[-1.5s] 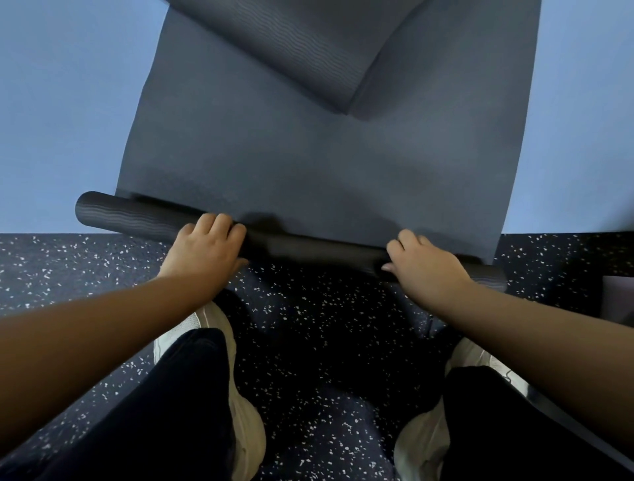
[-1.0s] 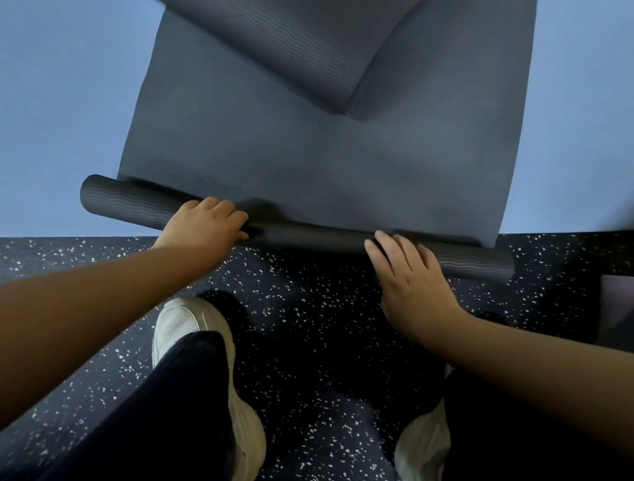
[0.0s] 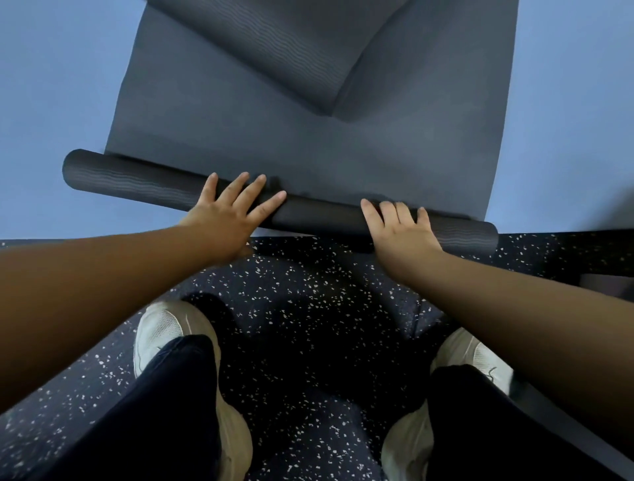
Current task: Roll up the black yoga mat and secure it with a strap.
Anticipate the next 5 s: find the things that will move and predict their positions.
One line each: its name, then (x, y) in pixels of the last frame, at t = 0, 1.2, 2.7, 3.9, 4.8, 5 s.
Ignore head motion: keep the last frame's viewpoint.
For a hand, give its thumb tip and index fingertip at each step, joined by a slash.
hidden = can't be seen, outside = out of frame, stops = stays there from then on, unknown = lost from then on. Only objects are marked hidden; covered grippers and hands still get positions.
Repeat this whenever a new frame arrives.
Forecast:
black yoga mat: (302, 147) (319, 158) (328, 160) (325, 152) (310, 161) (306, 154)
left hand: (261, 246)/(279, 186) (266, 268)/(294, 230) (279, 292)/(305, 253) (273, 253)/(317, 196) (253, 260)/(312, 222) (251, 267)/(310, 229)
right hand: (381, 249)/(368, 192) (425, 283)/(404, 245) (410, 248)/(406, 234) (400, 278)/(400, 204) (426, 295)/(411, 247) (425, 305)/(408, 254)

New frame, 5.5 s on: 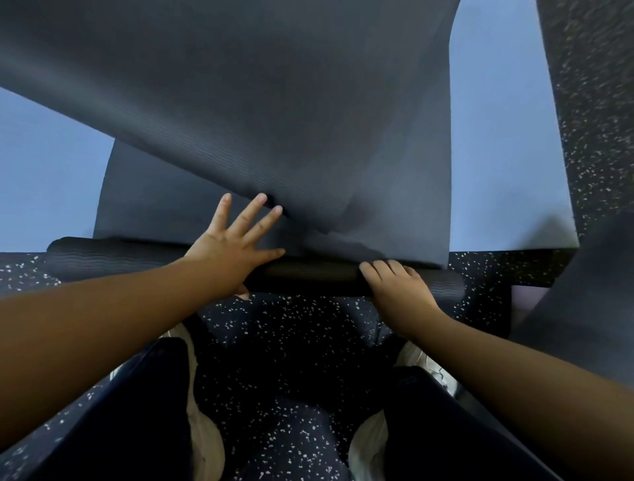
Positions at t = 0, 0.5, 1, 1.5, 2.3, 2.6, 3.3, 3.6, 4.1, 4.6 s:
black yoga mat: (282, 164) (285, 162) (289, 150) (288, 149) (290, 156) (285, 171) (278, 191) (284, 185) (282, 181) (285, 177)
left hand: (256, 293)/(292, 243) (242, 281)/(254, 250) (256, 242)/(275, 216) (251, 257)/(271, 213) (255, 257)/(259, 226) (233, 289)/(244, 256) (267, 308)/(255, 258) (273, 296)/(257, 245) (254, 293)/(246, 248) (259, 269)/(258, 225)
right hand: (383, 318)/(368, 273) (370, 286)/(363, 245) (378, 300)/(361, 253) (378, 266)/(355, 215) (386, 285)/(373, 242) (388, 298)/(371, 258) (382, 332)/(365, 287) (371, 314)/(363, 277) (367, 276)/(363, 246) (381, 295)/(367, 270)

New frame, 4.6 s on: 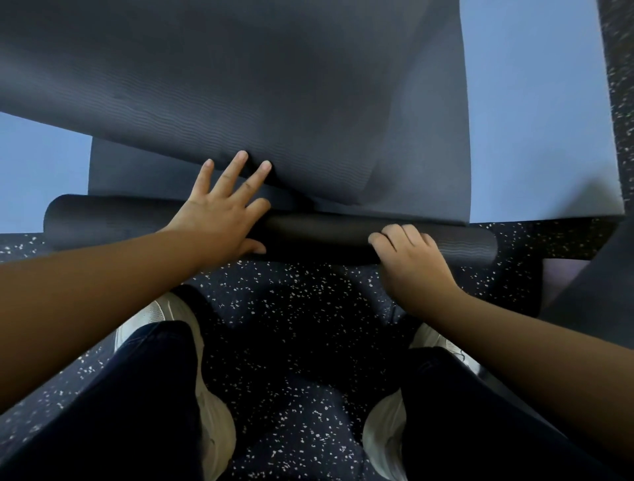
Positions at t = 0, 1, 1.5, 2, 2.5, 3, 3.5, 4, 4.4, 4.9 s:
black yoga mat: (287, 144) (296, 131) (294, 132) (288, 140) (281, 165) (286, 169) (286, 153) (293, 147) (289, 141) (287, 138)
left hand: (263, 246)/(261, 199) (259, 237)/(260, 175) (260, 226)/(261, 161) (256, 241)/(262, 199) (248, 302)/(251, 265) (281, 267)/(265, 204) (268, 224)/(263, 167) (285, 230)/(270, 186) (272, 248)/(273, 206) (271, 240)/(285, 174)
right hand: (396, 272)/(381, 246) (400, 252)/(379, 216) (394, 227)/(376, 177) (410, 269)/(389, 216) (396, 314)/(380, 268) (353, 290)/(362, 234) (368, 257)/(377, 244) (371, 272)/(374, 237) (374, 256)/(379, 228) (376, 237)/(379, 206)

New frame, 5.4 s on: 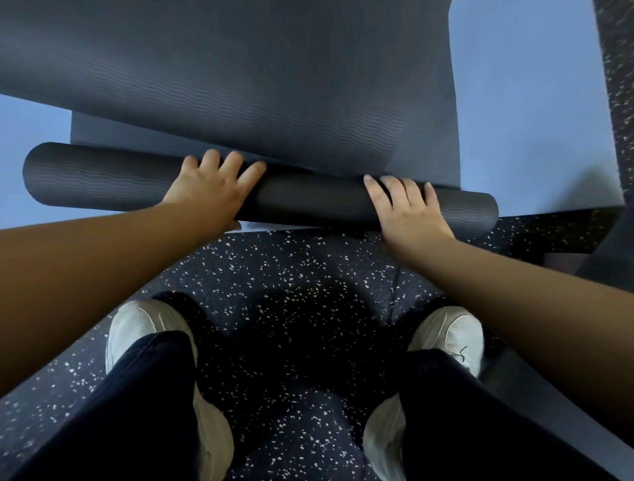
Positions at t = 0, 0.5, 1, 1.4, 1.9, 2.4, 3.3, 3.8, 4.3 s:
black yoga mat: (277, 124) (270, 143) (262, 170) (261, 173) (261, 159) (264, 146) (263, 138) (262, 133) (264, 126)
left hand: (248, 224)/(262, 150) (219, 255)/(247, 194) (203, 314)/(237, 253) (244, 302)/(246, 240) (249, 269)/(237, 216) (246, 230)/(246, 205) (253, 199)/(231, 166) (263, 209)/(246, 179) (251, 234)/(265, 167)
right hand: (387, 238)/(374, 175) (388, 266)/(372, 208) (377, 321)/(365, 257) (361, 313)/(351, 231) (364, 294)/(367, 241) (367, 254)/(373, 222) (381, 260)/(373, 231) (381, 237)/(375, 205) (388, 225)/(380, 195)

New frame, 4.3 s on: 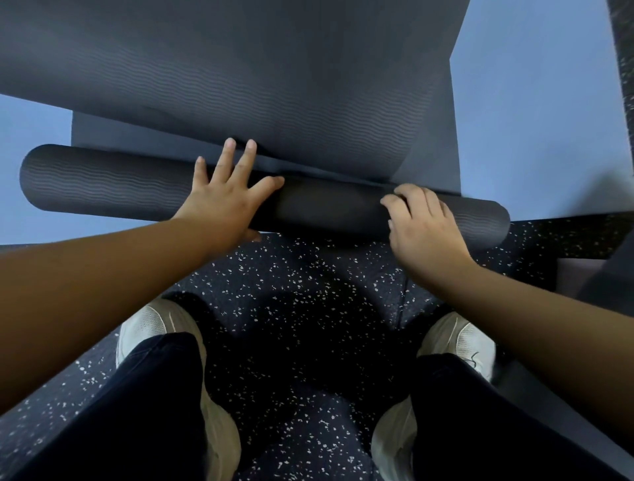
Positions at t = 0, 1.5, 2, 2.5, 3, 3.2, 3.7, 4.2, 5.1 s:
black yoga mat: (277, 129) (269, 169) (271, 154) (272, 144) (267, 134) (267, 134) (268, 135) (270, 127) (262, 157)
left hand: (263, 236)/(277, 169) (234, 313)/(247, 262) (280, 237)/(252, 202) (281, 244)/(277, 198) (278, 249)/(272, 195) (278, 248)/(269, 186) (275, 243)/(283, 198) (271, 233)/(306, 166) (274, 307)/(294, 241)
right hand: (399, 228)/(392, 199) (395, 317)/(388, 257) (392, 318)/(387, 253) (390, 313)/(393, 245) (388, 272)/(397, 226) (388, 247)/(396, 215) (391, 268)/(389, 224) (391, 251)/(387, 191) (374, 312)/(378, 250)

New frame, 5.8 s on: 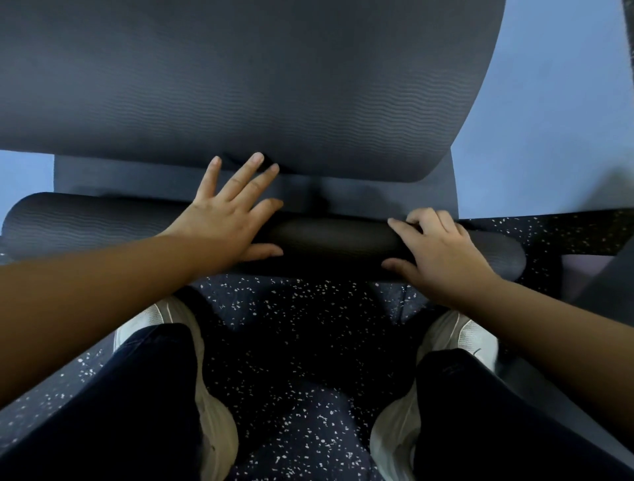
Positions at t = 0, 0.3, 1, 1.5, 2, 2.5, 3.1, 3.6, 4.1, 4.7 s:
black yoga mat: (267, 139) (269, 135) (275, 118) (271, 106) (262, 144) (262, 154) (272, 142) (278, 137) (276, 131) (274, 117)
left hand: (280, 247)/(267, 203) (288, 246)/(276, 200) (288, 212)/(278, 178) (266, 230)/(291, 154) (243, 285)/(275, 214) (250, 299)/(275, 224) (282, 245)/(257, 197) (276, 209)/(252, 185) (281, 222)/(261, 165) (283, 226)/(268, 149)
right hand: (382, 261)/(393, 218) (384, 227)/(400, 203) (384, 256)/(387, 190) (388, 239)/(388, 168) (388, 290)/(392, 231) (391, 312)/(397, 245) (382, 291)/(399, 237) (384, 245)/(402, 211) (389, 208)/(399, 183) (386, 253)/(392, 167)

